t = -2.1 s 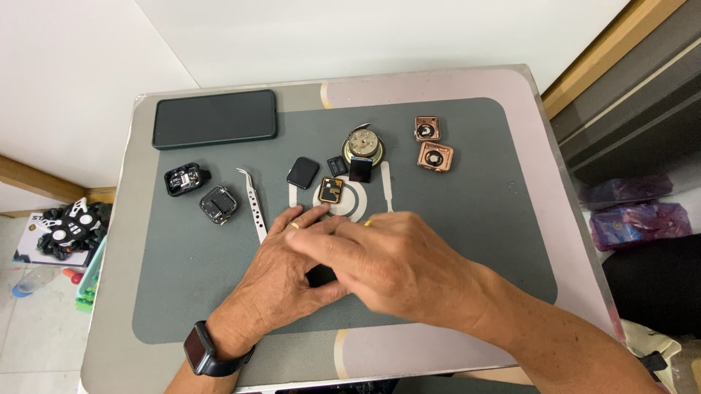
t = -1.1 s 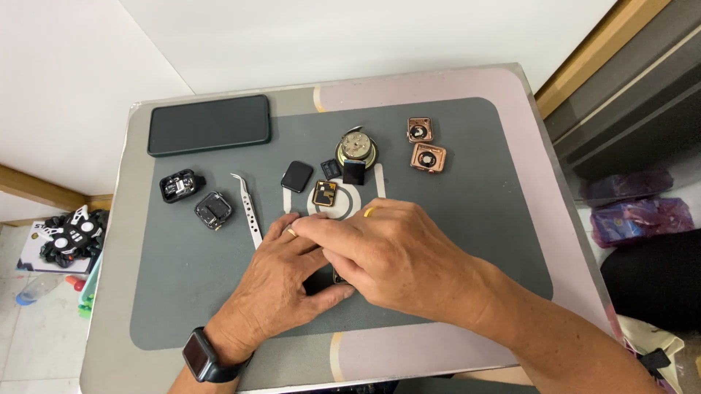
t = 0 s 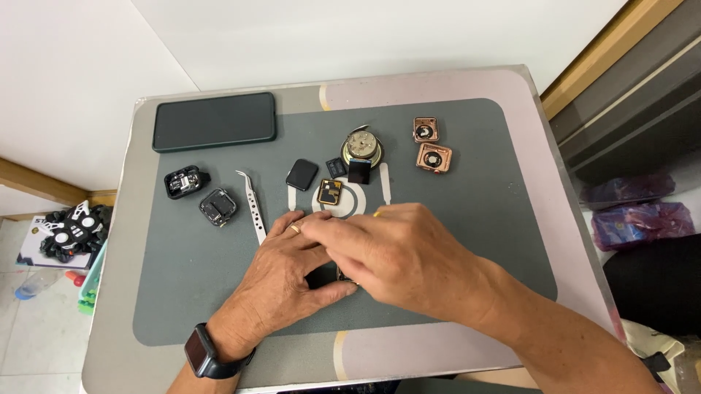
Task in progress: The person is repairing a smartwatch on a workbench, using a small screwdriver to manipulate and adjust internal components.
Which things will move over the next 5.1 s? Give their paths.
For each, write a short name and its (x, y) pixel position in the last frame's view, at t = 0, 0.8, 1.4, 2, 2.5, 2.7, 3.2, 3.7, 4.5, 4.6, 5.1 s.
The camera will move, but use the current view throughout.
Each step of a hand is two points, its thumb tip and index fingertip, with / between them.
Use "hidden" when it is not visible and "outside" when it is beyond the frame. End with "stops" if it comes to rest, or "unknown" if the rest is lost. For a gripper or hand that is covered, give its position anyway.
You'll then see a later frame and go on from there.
left hand: (355, 286)/(346, 252) (355, 285)/(351, 250) (355, 283)/(351, 234) (354, 286)/(350, 241) (350, 276)/(342, 257) (353, 285)/(346, 253) (354, 285)/(351, 241) (353, 283)/(348, 252) (358, 282)/(347, 251) (355, 279)/(349, 254) (354, 285)/(355, 239)
right hand: (334, 237)/(310, 228) (335, 228)/(314, 225) (331, 240)/(301, 243) (333, 236)/(305, 232) (339, 233)/(291, 219) (330, 233)/(315, 225) (339, 240)/(293, 233) (336, 232)/(310, 226) (339, 231)/(311, 226) (355, 247)/(296, 233) (340, 244)/(295, 236)

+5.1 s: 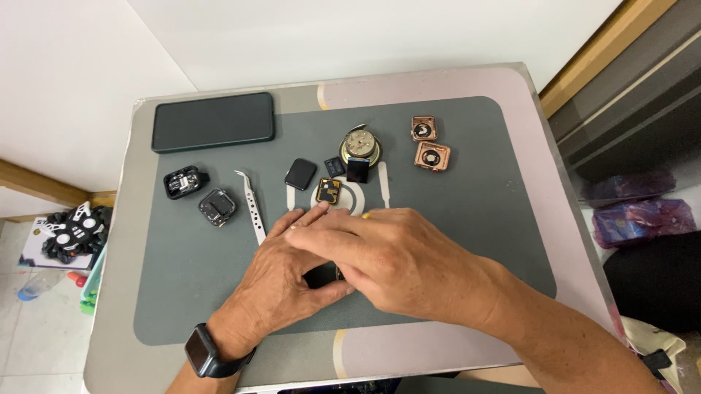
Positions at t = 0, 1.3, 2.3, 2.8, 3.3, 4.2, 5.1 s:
left hand: (353, 285)/(354, 239) (347, 286)/(350, 255) (353, 287)/(352, 245) (360, 287)/(348, 235) stops
right hand: (337, 243)/(292, 236) (350, 243)/(295, 240) (350, 241)/(305, 238) (334, 236)/(313, 233) (324, 239)/(308, 238) (345, 250)/(298, 244) (335, 251)/(300, 246)

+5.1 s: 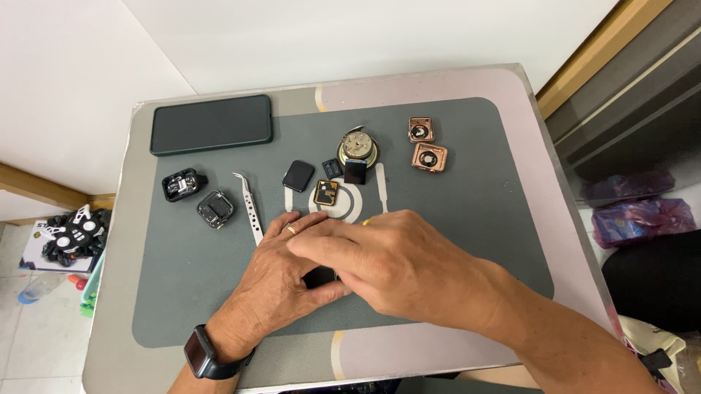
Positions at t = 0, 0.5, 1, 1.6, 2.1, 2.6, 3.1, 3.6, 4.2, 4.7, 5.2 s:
left hand: (353, 285)/(347, 239) (353, 287)/(347, 243) (353, 284)/(350, 252) (353, 286)/(348, 237) (353, 287)/(347, 244) (353, 287)/(348, 242) (354, 285)/(347, 236) (359, 295)/(342, 232) (353, 284)/(344, 237) (353, 283)/(341, 253) (352, 286)/(341, 252)
right hand: (332, 252)/(296, 247) (335, 229)/(327, 242) (349, 243)/(300, 213) (325, 239)/(298, 240) (332, 240)/(300, 232) (332, 241)/(303, 237) (345, 256)/(291, 245) (351, 241)/(298, 224) (359, 248)/(296, 241) (334, 237)/(312, 234) (330, 242)/(317, 242)

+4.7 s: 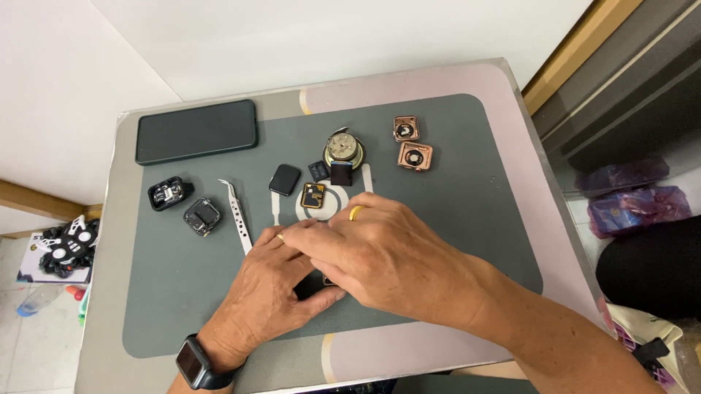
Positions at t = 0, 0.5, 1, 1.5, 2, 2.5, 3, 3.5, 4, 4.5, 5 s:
left hand: (341, 285)/(329, 255) (341, 288)/(329, 254) (341, 292)/(335, 255) (342, 289)/(336, 248) (341, 289)/(336, 248) (339, 289)/(335, 243) (340, 287)/(333, 247) (345, 294)/(334, 241) (339, 287)/(336, 252) (342, 285)/(332, 252) (342, 284)/(338, 248)
right hand: (316, 240)/(293, 239) (312, 245)/(297, 246) (324, 260)/(274, 244) (313, 254)/(292, 254) (312, 247)/(291, 245) (335, 250)/(277, 238) (307, 248)/(275, 230) (324, 245)/(287, 245) (318, 240)/(283, 239) (317, 245)/(289, 240) (331, 244)/(275, 236)

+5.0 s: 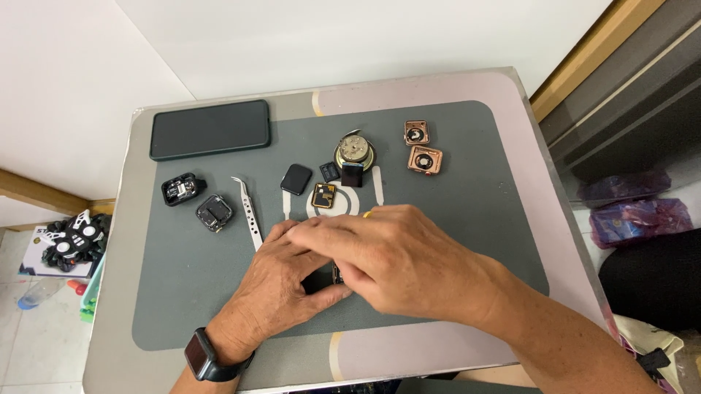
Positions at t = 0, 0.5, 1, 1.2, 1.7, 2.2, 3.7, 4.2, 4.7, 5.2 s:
small black precision screwdriver: hidden hidden hidden hidden hidden hidden hidden (379, 213) (394, 183) (407, 127)
right hand: (344, 242)/(292, 233) (343, 239)/(314, 234) (328, 251)/(304, 248) (336, 263)/(294, 243) (329, 249)/(303, 245) (333, 256)/(289, 243) (331, 240)/(307, 223) (353, 204)/(336, 181) (369, 192)/(350, 146) (404, 119)/(414, 70)

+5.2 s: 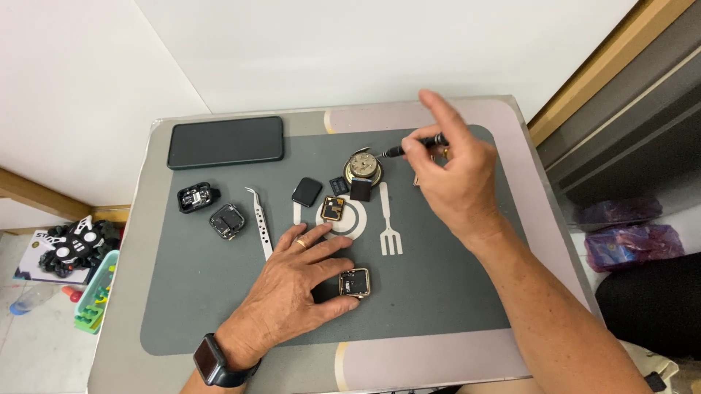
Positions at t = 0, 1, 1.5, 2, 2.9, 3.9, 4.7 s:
small black precision screwdriver: (414, 147) (408, 148) (410, 149) (410, 149) (410, 155) (387, 194) (371, 208)
left hand: (356, 303)/(353, 270) (355, 302)/(350, 270) (355, 303)/(350, 269) (355, 302)/(350, 271) (354, 302)/(349, 270) (343, 265)/(324, 233) (331, 252)/(325, 243)
right hand: (411, 139)/(422, 96) (414, 141)/(416, 102) (411, 142)/(412, 105) (412, 143)/(411, 106) (410, 146)/(408, 110) (378, 184)/(373, 147) (361, 193)/(357, 158)

